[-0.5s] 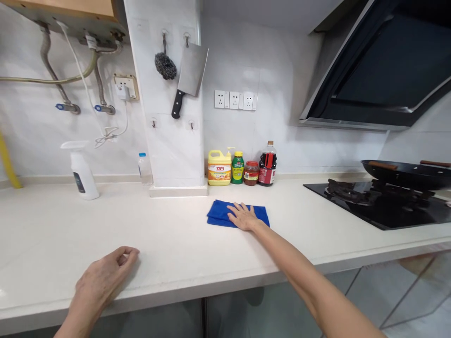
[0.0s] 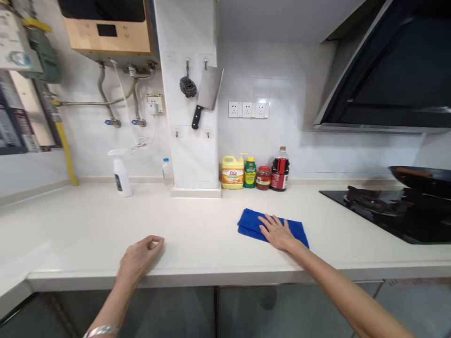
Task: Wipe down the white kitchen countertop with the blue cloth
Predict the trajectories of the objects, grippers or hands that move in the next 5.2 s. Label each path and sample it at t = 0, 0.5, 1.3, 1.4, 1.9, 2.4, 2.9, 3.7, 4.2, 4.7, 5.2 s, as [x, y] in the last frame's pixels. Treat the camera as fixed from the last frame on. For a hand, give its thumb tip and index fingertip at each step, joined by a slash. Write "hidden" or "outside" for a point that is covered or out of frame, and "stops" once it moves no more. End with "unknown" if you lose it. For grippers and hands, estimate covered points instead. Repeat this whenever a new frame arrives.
blue cloth: [273, 231] [272, 246] [228, 224] [228, 224] [238, 220] [239, 225] [243, 226] [246, 234] [251, 227] [315, 230] [303, 230]
left hand: [160, 240]/[160, 244] [160, 246]/[161, 248] [157, 248]/[158, 251] [156, 248]/[157, 249] [151, 244]/[152, 249] [154, 243]/[154, 246] [155, 242]/[155, 244] [154, 242]/[153, 243] [154, 242]/[152, 245] [154, 241]/[152, 244] [158, 242]/[157, 246]
right hand: [261, 227]/[260, 218] [256, 245]/[254, 231] [215, 225]/[215, 216] [215, 224]/[215, 215] [226, 217]/[231, 211] [235, 219]/[231, 214] [255, 226]/[252, 221] [235, 226]/[234, 217] [234, 222]/[239, 212] [297, 220]/[300, 213] unknown

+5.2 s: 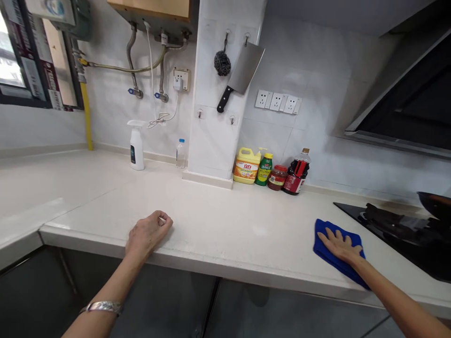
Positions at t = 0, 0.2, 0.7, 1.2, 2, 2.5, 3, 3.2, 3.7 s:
blue cloth: [313, 238] [308, 237] [238, 216] [199, 226] [283, 252] [312, 241] [300, 229] [287, 225] [241, 221]

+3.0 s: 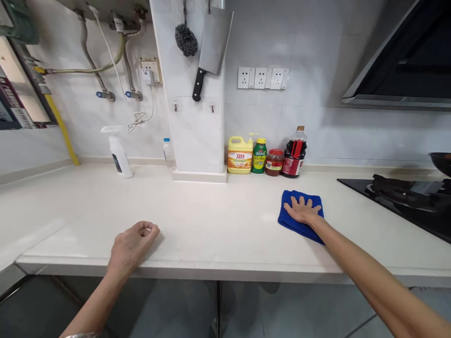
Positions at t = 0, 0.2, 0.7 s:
blue cloth: [302, 214] [288, 211] [238, 216]
right hand: [285, 203]/[292, 198] [272, 200]/[281, 196] [221, 212]/[226, 200]

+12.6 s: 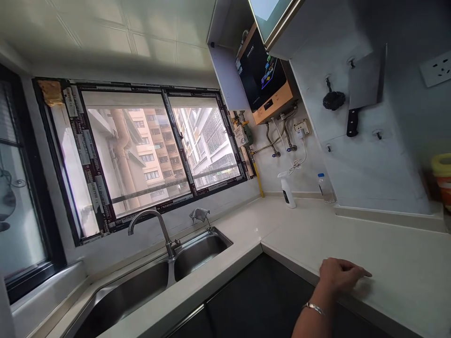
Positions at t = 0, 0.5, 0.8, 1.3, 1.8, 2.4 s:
left hand: [369, 274]/[367, 273] [377, 288]/[371, 285] [376, 285]/[369, 284] [366, 272]/[366, 279] [364, 264]/[364, 273] [364, 265]/[365, 271]

